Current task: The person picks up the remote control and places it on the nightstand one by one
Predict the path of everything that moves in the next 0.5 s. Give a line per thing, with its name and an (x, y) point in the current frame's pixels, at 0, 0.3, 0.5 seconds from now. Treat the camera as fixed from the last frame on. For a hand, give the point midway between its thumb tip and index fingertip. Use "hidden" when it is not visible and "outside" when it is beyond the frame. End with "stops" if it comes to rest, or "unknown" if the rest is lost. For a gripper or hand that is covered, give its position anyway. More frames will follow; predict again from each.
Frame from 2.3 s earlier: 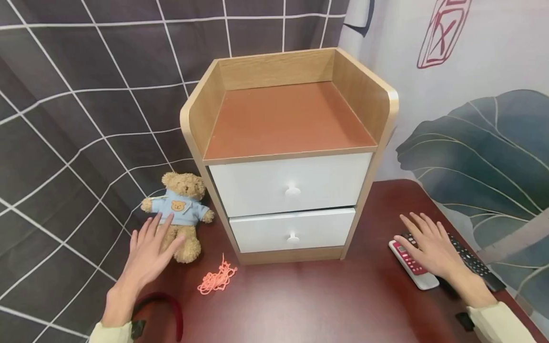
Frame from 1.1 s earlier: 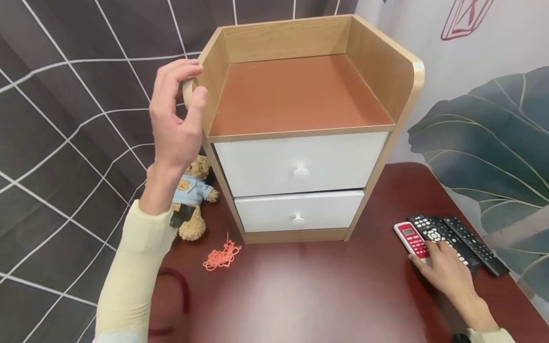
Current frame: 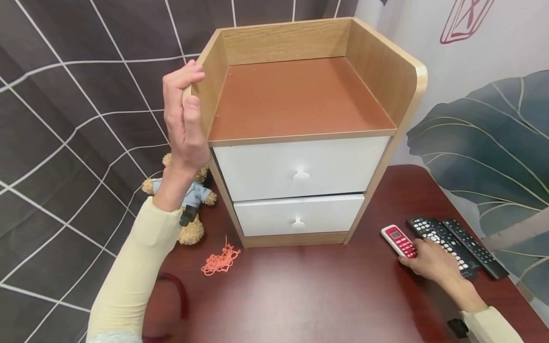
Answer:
white and red remote control: (401, 245) (390, 255) (380, 266)
right hand: (413, 255) (400, 263) (389, 273)

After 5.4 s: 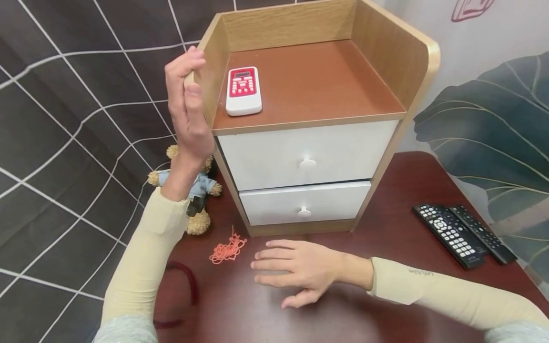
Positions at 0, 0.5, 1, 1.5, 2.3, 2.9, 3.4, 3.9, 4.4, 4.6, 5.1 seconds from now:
black remote with white buttons: (448, 234) (448, 234) (448, 234) (447, 233) (446, 232) (438, 234) (418, 249) (370, 267) (320, 274) (301, 264) (292, 161)
right hand: (271, 296) (305, 285) (349, 257) (415, 228) (452, 233) (440, 237) (421, 253) (370, 270) (324, 273) (309, 262) (296, 164)

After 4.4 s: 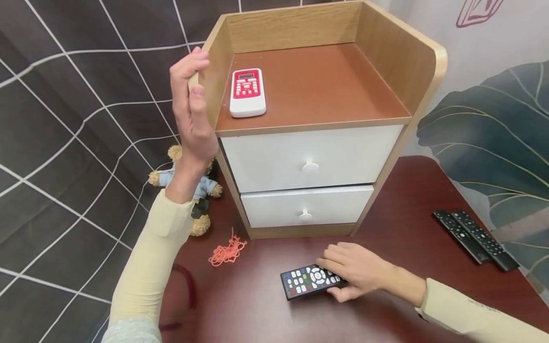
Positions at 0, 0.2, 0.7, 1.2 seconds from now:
black remote with white buttons: (322, 278) (304, 268) (300, 166) (302, 79)
right hand: (325, 277) (311, 266) (301, 167) (302, 82)

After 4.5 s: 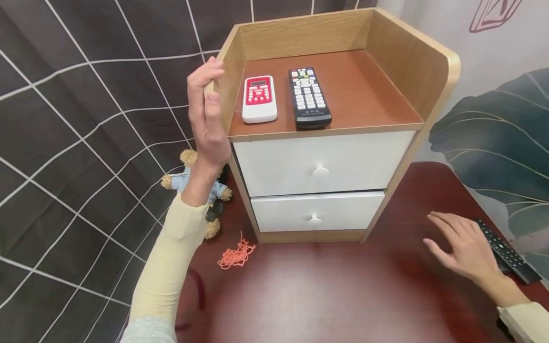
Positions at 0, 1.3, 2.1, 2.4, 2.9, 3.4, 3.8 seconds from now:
short black remote control: hidden (461, 243) (380, 275) (342, 290) (306, 247) (325, 63) (353, 75)
right hand: (431, 229) (466, 244) (378, 279) (341, 292) (308, 248) (329, 74) (355, 65)

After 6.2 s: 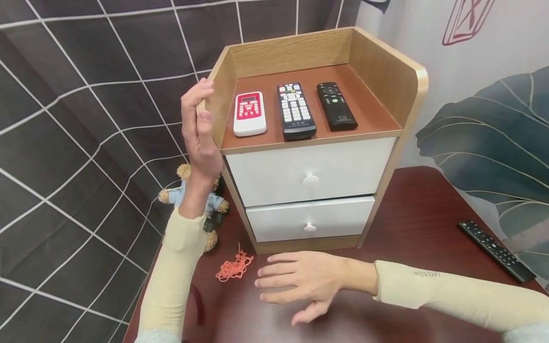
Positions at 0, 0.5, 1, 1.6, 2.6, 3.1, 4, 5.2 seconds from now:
long slim black remote control: (496, 251) (496, 251) (496, 251) (485, 243) (477, 243) (416, 269) (302, 302) (297, 94)
right hand: (281, 311) (333, 273) (401, 229) (487, 226) (483, 246) (414, 273) (302, 302) (310, 101)

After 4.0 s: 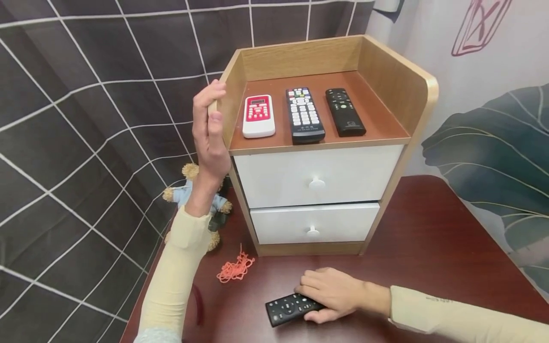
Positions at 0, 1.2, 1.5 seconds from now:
long slim black remote control: (305, 305) (314, 98) (368, 71)
right hand: (304, 306) (321, 106) (375, 71)

